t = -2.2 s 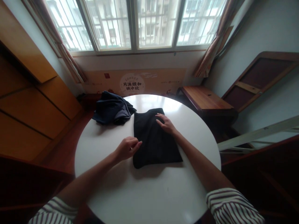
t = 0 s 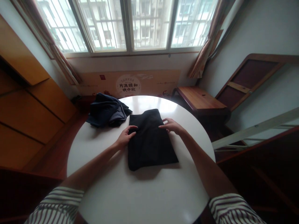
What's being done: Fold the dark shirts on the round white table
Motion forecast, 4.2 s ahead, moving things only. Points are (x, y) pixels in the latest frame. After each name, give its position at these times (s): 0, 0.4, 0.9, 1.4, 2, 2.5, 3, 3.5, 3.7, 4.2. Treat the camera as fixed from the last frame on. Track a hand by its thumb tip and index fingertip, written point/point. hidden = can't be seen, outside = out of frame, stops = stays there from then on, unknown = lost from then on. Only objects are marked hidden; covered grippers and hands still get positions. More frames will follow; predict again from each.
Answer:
black folded shirt: (149, 140) (149, 140) (152, 146) (153, 150) (151, 134) (152, 136) (154, 138) (155, 136) (166, 130) (190, 124)
left hand: (138, 132)/(137, 128) (136, 136)/(134, 133) (132, 168)/(143, 161) (130, 162)/(135, 155) (136, 122)/(133, 117) (144, 129)/(144, 122) (135, 137)/(145, 135) (149, 154)/(152, 139) (160, 146)/(163, 133) (187, 139)/(186, 127)
right hand: (159, 128)/(162, 122) (159, 134)/(163, 126) (175, 164)/(169, 160) (183, 167)/(178, 166) (164, 122)/(164, 123) (159, 127)/(160, 122) (166, 139)/(169, 139) (163, 138)/(165, 137) (174, 133)/(174, 134) (194, 121)/(197, 116)

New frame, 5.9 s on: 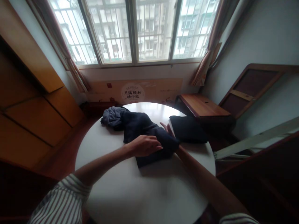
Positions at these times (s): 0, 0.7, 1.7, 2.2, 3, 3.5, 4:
navy button-up shirt: (149, 134) (151, 137) (151, 136) (148, 131) (151, 146) (161, 141) (137, 169)

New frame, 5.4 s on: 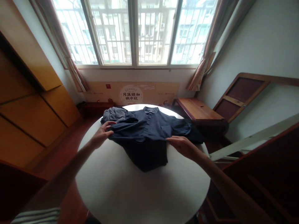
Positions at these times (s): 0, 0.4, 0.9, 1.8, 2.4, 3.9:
navy button-up shirt: (146, 134) (146, 152) (146, 153) (143, 158) (143, 155) (146, 149)
left hand: (116, 134)/(116, 124) (111, 146)/(113, 138) (122, 125)/(121, 123) (134, 118)/(135, 116) (139, 111)/(140, 109) (102, 177)/(112, 173)
right hand: (170, 142)/(166, 144) (191, 160)/(183, 160) (157, 184)/(153, 181) (168, 158)/(168, 159) (152, 114)/(153, 110) (186, 186)/(179, 180)

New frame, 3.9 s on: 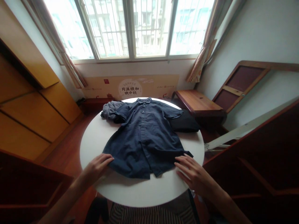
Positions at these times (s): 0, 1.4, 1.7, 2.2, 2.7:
left hand: (105, 163)/(115, 159) (96, 170)/(100, 162) (91, 174)/(97, 168) (116, 175)/(132, 169) (97, 177)/(106, 164)
right hand: (181, 167)/(175, 163) (195, 169)/(186, 161) (202, 172)/(193, 164) (201, 172)/(189, 164) (195, 167)/(191, 161)

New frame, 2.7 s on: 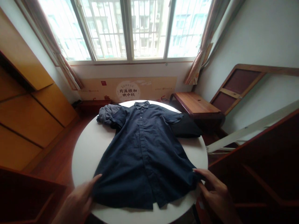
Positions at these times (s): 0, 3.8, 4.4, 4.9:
left hand: (90, 192)/(101, 177) (104, 113)/(102, 114) (147, 134)/(146, 129) (147, 135)/(147, 129)
right hand: (199, 179)/(195, 172) outside/(112, 216) unknown

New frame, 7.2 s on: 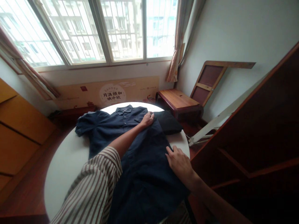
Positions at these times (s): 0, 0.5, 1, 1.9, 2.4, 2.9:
navy button-up shirt: (133, 157) (131, 154) (128, 152) stops
left hand: (153, 115)/(153, 114) (125, 118)/(124, 116) (110, 115)/(110, 112) (94, 118)/(90, 110) (103, 115)/(103, 114) (99, 111)/(99, 111)
right hand: (168, 153)/(165, 148) (129, 201)/(120, 177) (123, 191)/(122, 176) (126, 145)/(130, 147) stops

